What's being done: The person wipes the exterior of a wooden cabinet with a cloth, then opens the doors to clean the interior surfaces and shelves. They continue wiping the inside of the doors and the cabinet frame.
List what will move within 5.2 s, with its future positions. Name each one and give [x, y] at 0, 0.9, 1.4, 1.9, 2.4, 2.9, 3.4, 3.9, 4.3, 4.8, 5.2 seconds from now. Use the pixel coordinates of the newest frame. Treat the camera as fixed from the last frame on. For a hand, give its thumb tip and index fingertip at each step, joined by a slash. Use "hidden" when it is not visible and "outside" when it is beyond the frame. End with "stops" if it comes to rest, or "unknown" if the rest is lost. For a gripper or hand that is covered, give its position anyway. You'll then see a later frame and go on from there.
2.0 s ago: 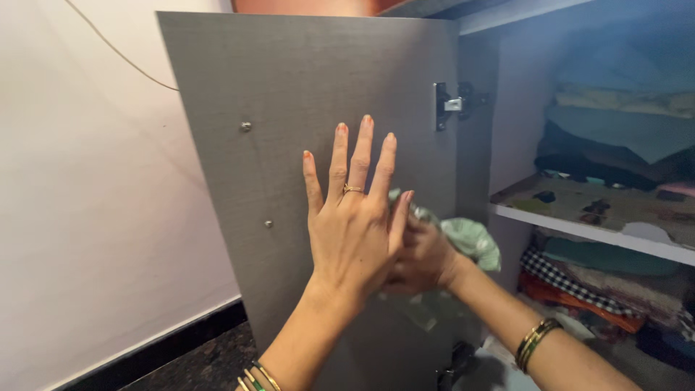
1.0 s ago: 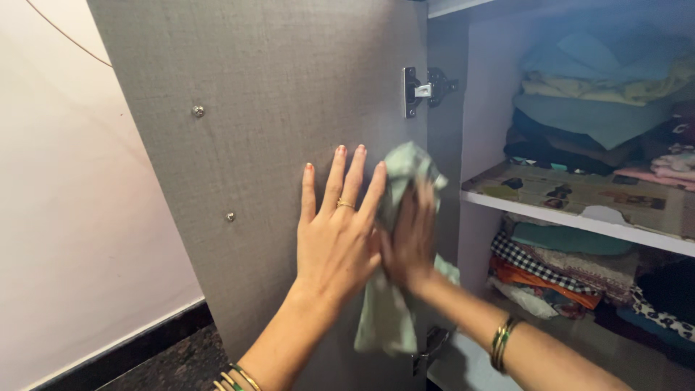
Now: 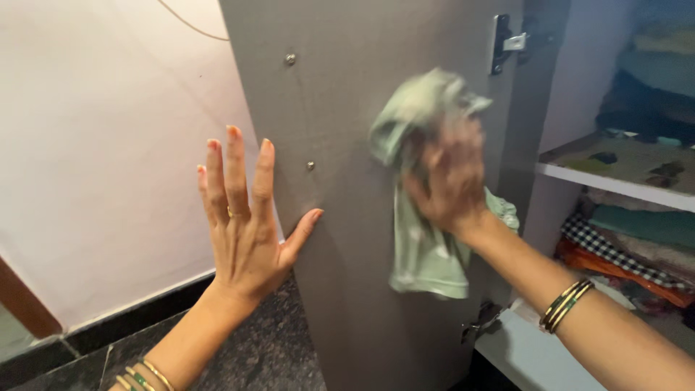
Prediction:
light green floral cloth: [427, 179] [346, 259] [361, 204] [409, 217] [427, 282] [428, 272] [428, 258] [429, 325] [410, 254] [411, 295] [349, 360]
grey wooden cabinet door: [375, 179] [376, 192] [381, 194] [371, 198] [365, 179] [357, 192] [356, 182] [350, 195] [367, 238] [375, 258] [385, 250]
left hand: [316, 212]/[268, 151] [249, 215]/[258, 190] [256, 212]/[272, 206] [306, 219]/[305, 213] [391, 207]/[390, 183] [339, 259]/[298, 276] [348, 277]/[293, 298] [332, 300]/[302, 312] [293, 312]/[300, 334] [297, 305]/[307, 325] [274, 327]/[300, 324]
right hand: [402, 174]/[415, 133] [302, 270]/[310, 259] [326, 216]/[330, 187] [377, 228]/[386, 193] [456, 241]/[486, 237] [462, 223]/[495, 213] [449, 224]/[482, 206] [466, 275]/[488, 277] [392, 256]/[433, 225] [413, 264]/[449, 242] [311, 377]/[319, 343]

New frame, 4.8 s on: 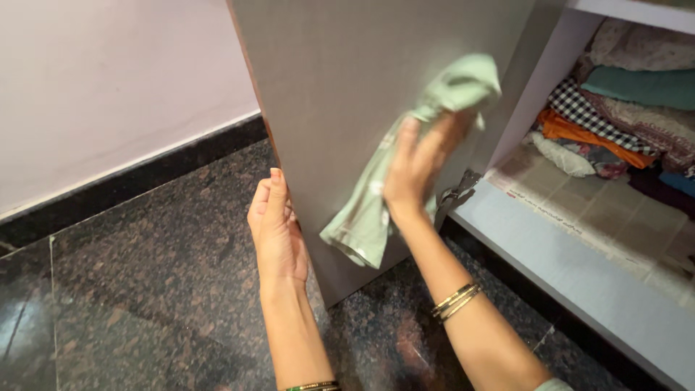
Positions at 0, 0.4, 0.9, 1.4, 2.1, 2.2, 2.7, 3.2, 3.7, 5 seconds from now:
light green floral cloth: [402, 163] [334, 231] [304, 192] [309, 231] [385, 187] [387, 160] [439, 195] [466, 139] [453, 188] [465, 232]
grey wooden cabinet door: [364, 114] [375, 107] [374, 130] [357, 144] [374, 103] [366, 96] [353, 85] [343, 75] [318, 71] [345, 82]
left hand: [272, 173]/[286, 194] [247, 199]/[278, 196] [224, 214]/[258, 207] [223, 208]/[257, 203] [389, 188]/[335, 149] [389, 184]/[339, 147] [411, 194]/[382, 156] [413, 198]/[389, 163] [415, 205]/[392, 171] [378, 205]/[334, 188]
right hand: [407, 124]/[448, 100] [295, 249]/[301, 215] [278, 214]/[297, 178] [286, 238]/[310, 194] [373, 187]/[400, 171] [361, 163]/[395, 134] [466, 156]/[483, 154] [463, 115]/[496, 99] [498, 124]/[501, 119] [465, 206]/[474, 197]

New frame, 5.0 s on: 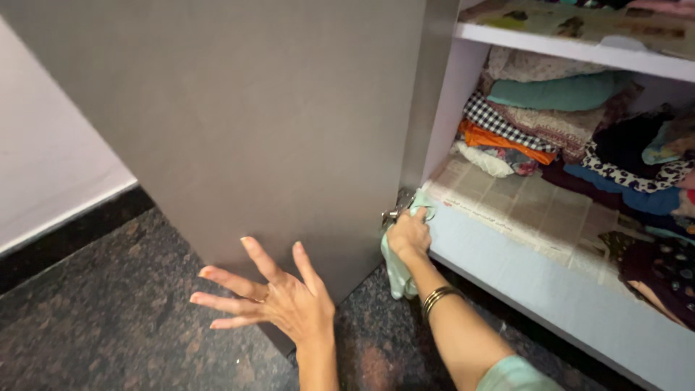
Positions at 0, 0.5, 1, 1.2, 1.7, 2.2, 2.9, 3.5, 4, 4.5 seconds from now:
light green floral cloth: [400, 252] [367, 233] [331, 249] [280, 304] [341, 234] [373, 269] [365, 283] [350, 235] [313, 239] [292, 345]
grey wooden cabinet door: [244, 130] [244, 132] [259, 134] [267, 140] [276, 158] [263, 155] [257, 162] [257, 162] [267, 169] [261, 186]
left hand: [300, 246]/[247, 239] [253, 277]/[193, 282] [175, 312]/[209, 302] [162, 310]/[205, 304] [160, 312]/[205, 306] [202, 305]/[233, 316] [334, 265]/[309, 255] [174, 311]/[180, 314] [151, 319]/[201, 313] [107, 343]/[200, 321]
right hand: [394, 228]/[402, 217] [384, 221]/[405, 199] [314, 253]/[338, 233] [258, 315]/[254, 292] [347, 213]/[361, 193] [386, 244]/[375, 229] [383, 260]/[354, 250] [330, 243]/[351, 221] [278, 270]/[301, 228] [261, 364]/[271, 320]

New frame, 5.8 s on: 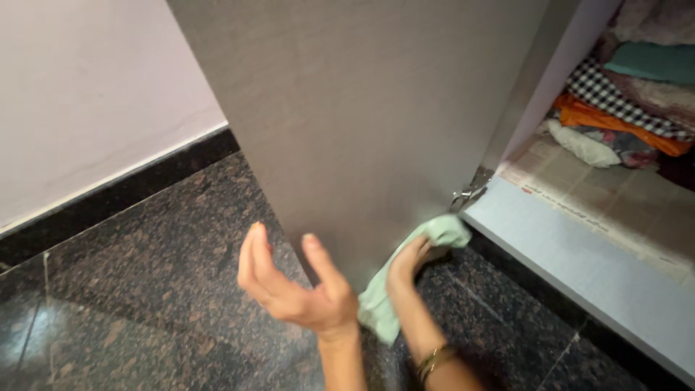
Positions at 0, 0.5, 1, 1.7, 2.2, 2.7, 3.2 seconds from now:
light green floral cloth: [400, 266] [463, 205] [427, 250] [425, 266] [431, 219] [375, 302] [349, 336]
grey wooden cabinet door: [364, 109] [360, 110] [352, 110] [363, 115] [351, 122] [366, 134] [375, 151]
left hand: [304, 240]/[271, 230] [379, 241]/[351, 223] [391, 244]/[356, 228] [349, 262]/[308, 258] [303, 281]/[316, 262] [304, 283]/[320, 270] [265, 291]/[316, 283]
right hand: [431, 231]/[434, 231] [468, 189]/[474, 183] [439, 231]/[439, 228] [448, 222]/[455, 225] [399, 229]/[410, 212] [344, 310]/[360, 280] [334, 333]/[321, 307]

